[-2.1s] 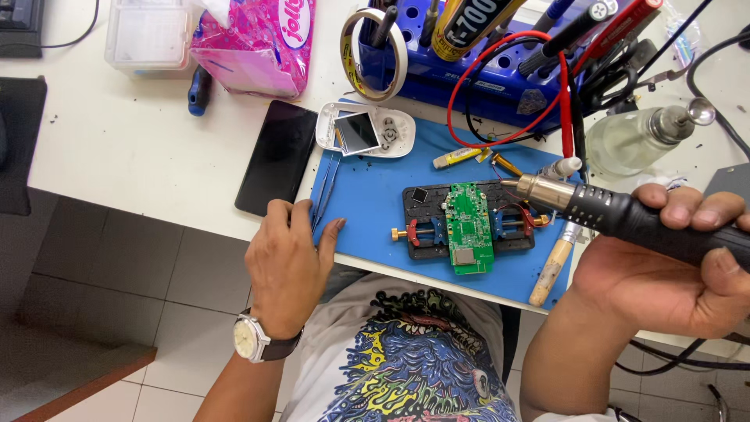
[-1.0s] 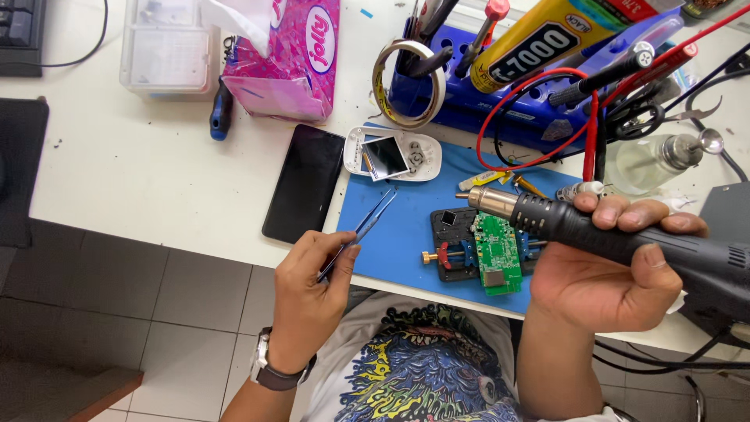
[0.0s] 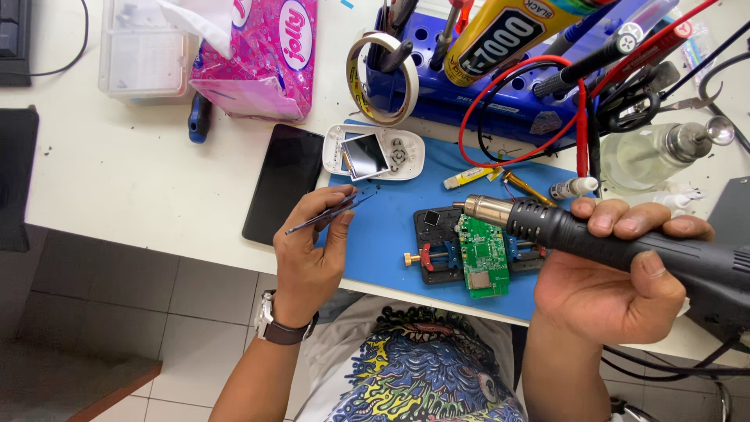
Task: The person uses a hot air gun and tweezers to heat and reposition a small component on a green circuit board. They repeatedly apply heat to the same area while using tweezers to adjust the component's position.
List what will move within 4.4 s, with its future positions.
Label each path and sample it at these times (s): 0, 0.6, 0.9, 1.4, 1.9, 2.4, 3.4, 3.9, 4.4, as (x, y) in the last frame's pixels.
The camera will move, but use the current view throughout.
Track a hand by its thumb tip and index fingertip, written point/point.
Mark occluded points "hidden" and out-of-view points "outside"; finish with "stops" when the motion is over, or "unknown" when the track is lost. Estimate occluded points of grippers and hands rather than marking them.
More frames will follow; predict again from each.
black hot air gun: (621, 246) (626, 248) (626, 247) (629, 250) (651, 264) (703, 302) (703, 309) stops
blue metal tweezers: (330, 212) (339, 206) (341, 205) (343, 204) (377, 231) (450, 261) (465, 239) (458, 286) (456, 294)
left hand: (347, 213)/(344, 199) (358, 205)/(354, 193) (359, 204)/(355, 192) (358, 203)/(358, 192) (395, 228)/(394, 221) (474, 263)/(478, 254) (478, 253)/(487, 241) (480, 285)/(478, 271) (479, 292)/(477, 281)
right hand: (645, 264)/(672, 232) (651, 265)/(679, 233) (652, 268)/(680, 232) (654, 268)/(681, 235) (681, 281)/(711, 252) (721, 319)/outside (700, 320)/(735, 297) stops

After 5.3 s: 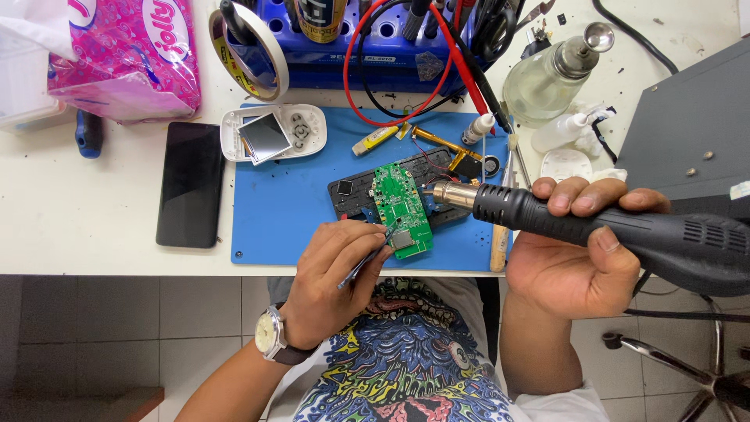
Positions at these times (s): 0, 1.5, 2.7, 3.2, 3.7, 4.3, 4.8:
left hand: (389, 253)/(384, 242) (395, 242)/(389, 229) (396, 245)/(389, 234) (385, 242)/(376, 228) (391, 243)/(382, 229) (398, 252)/(392, 238) (399, 251)/(389, 239)
right hand: (601, 239)/(626, 206) (603, 240)/(629, 210) (614, 246)/(642, 211) stops

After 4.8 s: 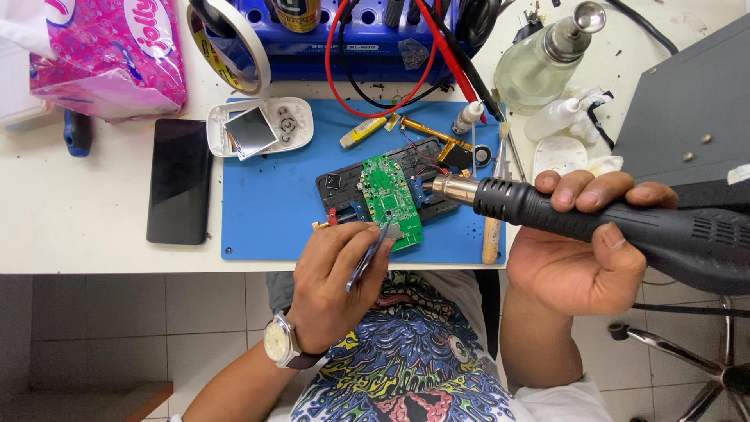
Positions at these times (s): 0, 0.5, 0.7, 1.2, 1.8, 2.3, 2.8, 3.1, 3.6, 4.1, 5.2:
black hot air gun: (604, 220) (603, 221) (608, 221) (613, 221) (619, 214) (617, 201) (624, 205) (637, 226) (658, 215) stops
blue metal tweezers: (368, 254) (379, 238) (390, 230) (400, 230) (385, 236) (374, 232) (369, 219) (377, 218) (391, 210) stops
left hand: (389, 245)/(377, 233) (398, 230)/(387, 213) (406, 224)/(398, 205) (410, 224)/(406, 203) (401, 228)/(397, 205) (394, 234)/(391, 205) (388, 221)/(391, 191) (393, 222)/(396, 183) (405, 215)/(409, 173) (405, 215)/(412, 168) (406, 217)/(413, 169)
right hand: (606, 233)/(634, 201) (605, 235)/(633, 200) (609, 235)/(636, 200) (613, 232)/(641, 200) (610, 227)/(640, 190) (607, 213)/(636, 177) (605, 219)/(638, 180) (625, 236)/(655, 203) (650, 217)/(684, 196) stops

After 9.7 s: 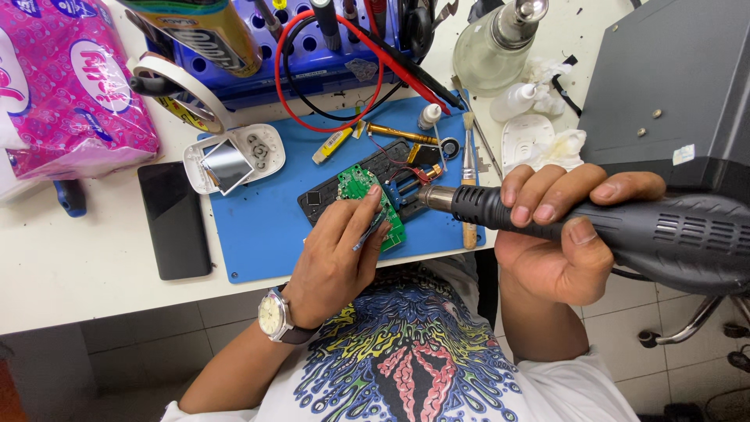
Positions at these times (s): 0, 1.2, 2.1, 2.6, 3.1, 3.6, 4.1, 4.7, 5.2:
black hot air gun: (587, 223) (584, 220) (589, 222) (610, 220) (597, 221) (597, 221) (589, 218) stops
blue metal tweezers: (370, 230) (369, 228) (341, 247) (345, 248) (344, 247) (344, 247) (335, 244) (343, 242) (342, 242)
left hand: (383, 226)/(377, 191) (383, 226)/(377, 191) (359, 236)/(356, 230) (360, 235)/(360, 231) (360, 233)/(360, 232) (359, 233)/(361, 229) stops
right hand: (579, 221)/(602, 199) (573, 220)/(601, 195) (583, 222)/(608, 197) (622, 216)/(643, 197) (606, 217)/(626, 199) (607, 217)/(626, 198) (596, 213)/(615, 195) stops

